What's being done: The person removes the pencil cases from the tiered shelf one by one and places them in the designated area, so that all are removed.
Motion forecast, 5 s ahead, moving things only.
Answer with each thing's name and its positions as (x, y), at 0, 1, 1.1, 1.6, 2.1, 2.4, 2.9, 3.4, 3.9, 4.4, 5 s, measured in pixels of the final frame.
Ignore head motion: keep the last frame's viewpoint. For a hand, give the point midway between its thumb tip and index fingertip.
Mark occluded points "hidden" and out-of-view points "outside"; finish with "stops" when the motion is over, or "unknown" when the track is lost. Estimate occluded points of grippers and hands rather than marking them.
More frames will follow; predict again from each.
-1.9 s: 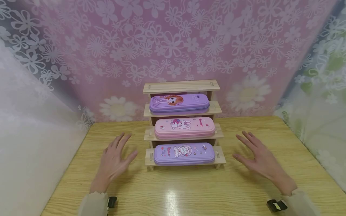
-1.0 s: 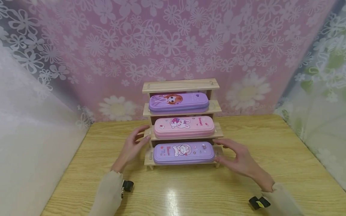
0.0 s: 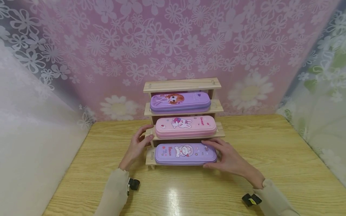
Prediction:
lavender bunny pencil case: (186, 154) (193, 157) (196, 157) (210, 155) (228, 154) (242, 153) (266, 150) (282, 136) (288, 130) (288, 133) (288, 135)
right hand: (206, 154) (214, 158) (216, 157) (231, 154) (250, 153) (265, 152) (291, 150) (302, 140) (303, 136) (302, 145) (303, 147)

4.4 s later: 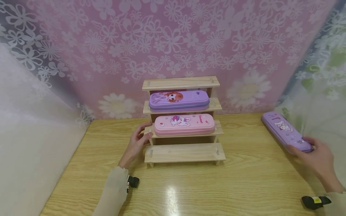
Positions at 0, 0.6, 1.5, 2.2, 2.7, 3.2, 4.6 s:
right hand: (299, 143) (300, 145) (266, 131) (234, 127) (218, 126) (205, 126) (202, 132)

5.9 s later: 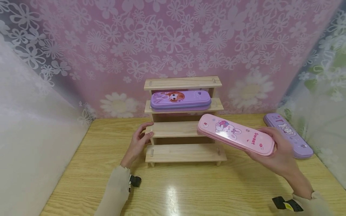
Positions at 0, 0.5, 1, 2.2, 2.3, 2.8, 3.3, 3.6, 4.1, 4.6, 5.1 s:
pink bunny pencil case: (236, 134) (268, 133) (271, 132) (264, 136) (266, 135) (265, 134) (268, 135) stops
right hand: (256, 142) (289, 143) (287, 141) (278, 148) (278, 147) (277, 144) (277, 136) (262, 130) (238, 122) (220, 109) (206, 102)

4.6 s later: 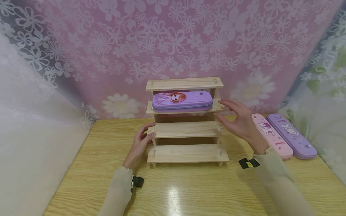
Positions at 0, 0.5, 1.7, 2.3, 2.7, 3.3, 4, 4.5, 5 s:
purple pencil case with cartoon girl: (183, 101) (183, 101) (186, 109) (198, 114) (212, 116) (242, 113) (257, 125) (252, 132) (251, 134)
right hand: (222, 110) (207, 102) (206, 117) (219, 122) (234, 126) (261, 126) (274, 137) (267, 140) (265, 140)

